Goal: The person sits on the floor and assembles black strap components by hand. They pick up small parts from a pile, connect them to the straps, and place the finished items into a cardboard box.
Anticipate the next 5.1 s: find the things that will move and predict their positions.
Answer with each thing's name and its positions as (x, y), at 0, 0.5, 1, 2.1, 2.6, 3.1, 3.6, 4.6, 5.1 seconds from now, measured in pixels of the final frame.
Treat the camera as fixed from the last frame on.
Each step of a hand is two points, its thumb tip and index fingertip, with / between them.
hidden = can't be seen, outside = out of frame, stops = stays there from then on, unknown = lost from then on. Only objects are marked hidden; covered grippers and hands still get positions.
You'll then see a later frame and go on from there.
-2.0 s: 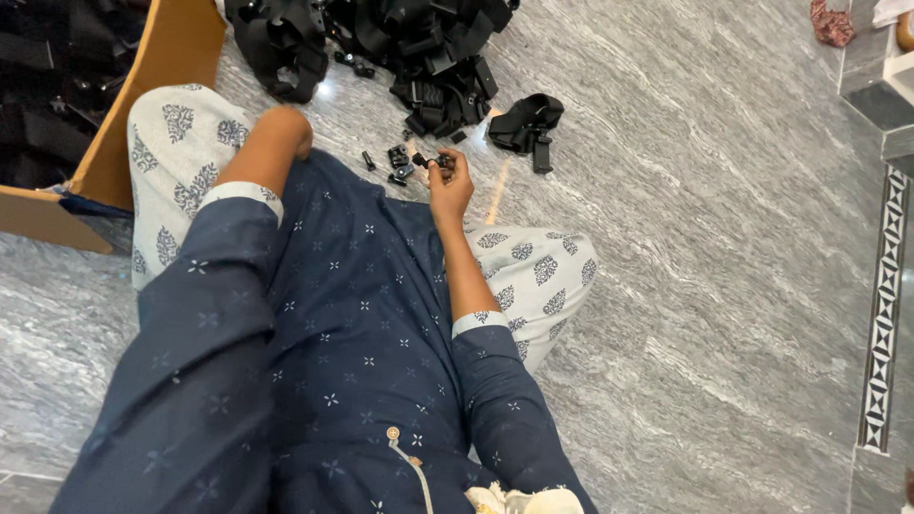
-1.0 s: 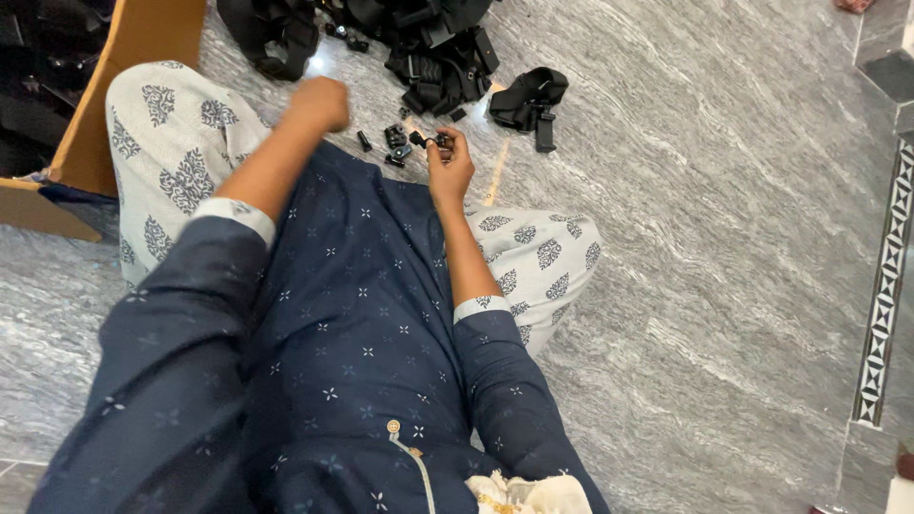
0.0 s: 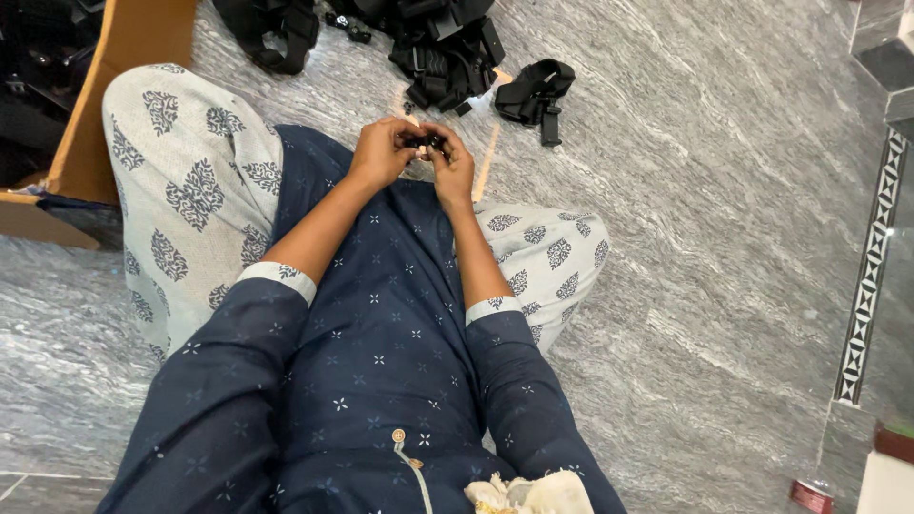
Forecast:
black plastic mount with thumbscrew: (423, 141) (427, 138) (428, 136) (418, 116) (424, 122) (427, 129) (426, 128) (418, 132) (415, 126)
left hand: (416, 152)/(421, 134) (422, 156)/(421, 135) (424, 151)/(420, 133) (427, 134)/(411, 104) (422, 126)/(415, 121) (417, 121)/(416, 124) (418, 131)/(422, 112) (416, 136)/(415, 122) (413, 132)/(408, 119)
right hand: (428, 148)/(429, 126) (432, 142)/(448, 109) (424, 140)/(427, 115) (410, 148)/(426, 112) (431, 134)/(432, 119) (424, 140)/(432, 124) (429, 137)/(433, 121) (425, 143)/(435, 112) (428, 137)/(434, 121)

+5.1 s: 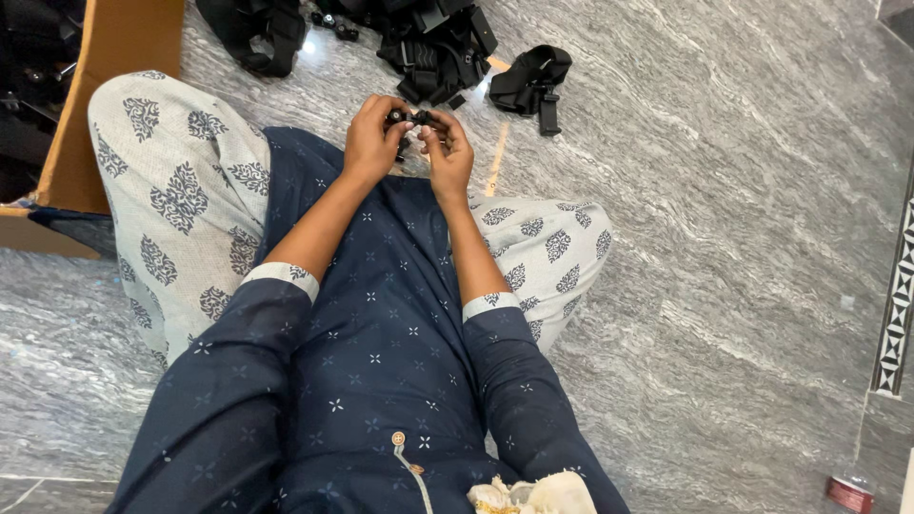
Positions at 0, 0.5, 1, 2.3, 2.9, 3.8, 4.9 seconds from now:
left hand: (409, 125)/(403, 111) (408, 127)/(403, 118) (405, 128)/(404, 120) (411, 128)/(409, 109) (415, 131)/(422, 110) stops
right hand: (425, 129)/(431, 113) (425, 129)/(428, 112) (426, 130)/(429, 118) (429, 126)/(433, 117) (427, 125)/(431, 114) (428, 124)/(433, 116) (443, 120)/(433, 118)

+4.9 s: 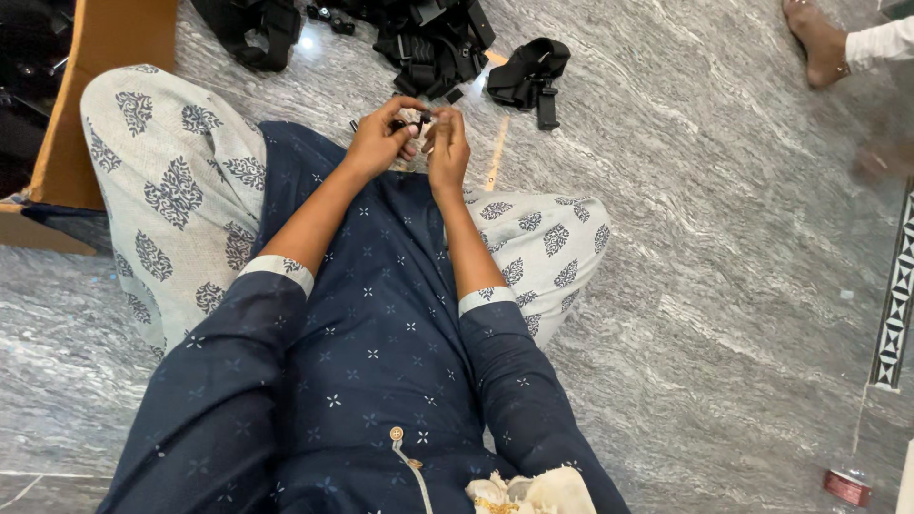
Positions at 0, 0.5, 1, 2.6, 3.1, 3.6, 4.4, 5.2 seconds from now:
black plastic mount with thumbscrew: (410, 124) (409, 115) (411, 124) (337, 59) hidden hidden hidden hidden
small black plastic mount connector: (334, 21) (334, 21) (334, 21) (334, 21) (334, 21) (334, 21) (334, 21) (407, 106)
left hand: (417, 131)/(423, 109) (412, 123)/(417, 100) (415, 129)/(424, 108) (337, 50)/(326, 33) unknown
right hand: (443, 117)/(433, 115) (425, 119)/(432, 105) (433, 116)/(423, 125) (448, 119)/(432, 135) (445, 115)/(433, 132) (439, 119)/(429, 135) (412, 160)/(432, 122) (423, 152)/(429, 136)

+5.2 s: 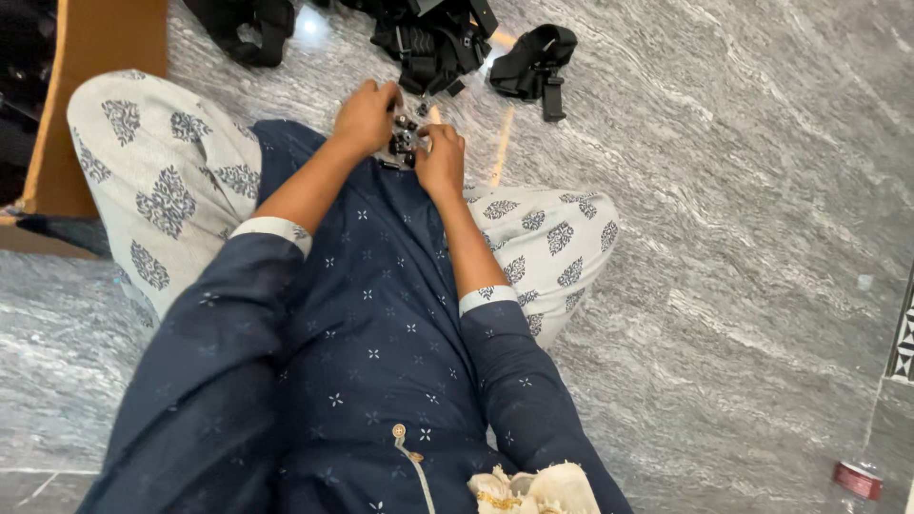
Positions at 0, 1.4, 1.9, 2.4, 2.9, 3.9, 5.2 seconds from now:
small black plastic mount connector: (393, 104) (375, 100) (388, 110) (400, 113) (400, 115) (401, 116) (407, 112)
left hand: (390, 117)/(395, 101) (375, 110)/(376, 87) (385, 114)/(387, 97) (395, 121)/(401, 102) (395, 117)/(396, 107) (392, 110)/(388, 109) (402, 117)/(403, 104)
right hand: (414, 149)/(420, 132) (424, 125)/(424, 115) (415, 124)/(416, 117) (406, 120)/(406, 111) (405, 122)/(404, 111) (402, 121)/(402, 118) (411, 119)/(411, 115)

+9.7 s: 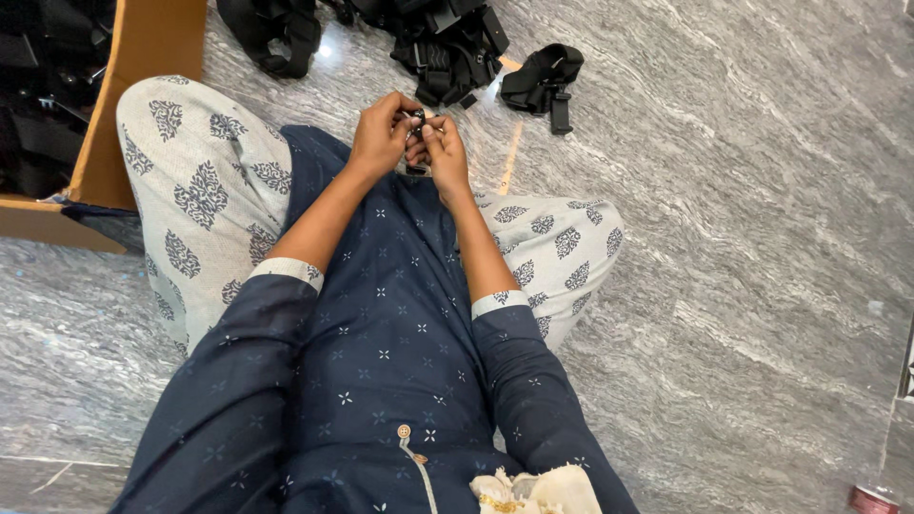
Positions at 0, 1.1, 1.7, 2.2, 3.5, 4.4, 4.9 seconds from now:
small black plastic mount connector: (418, 120) (418, 123) (439, 127) (438, 124) (424, 123) stops
left hand: (413, 119)/(413, 108) (409, 117)/(417, 111) (389, 97)/(397, 101) (399, 175)/(400, 159) (413, 124)/(417, 113) (420, 125)/(413, 105) (416, 115)/(422, 108)
right hand: (426, 126)/(422, 126) (419, 131)/(416, 122) (438, 137)/(435, 127) (444, 144)/(437, 131) (424, 132)/(426, 126) stops

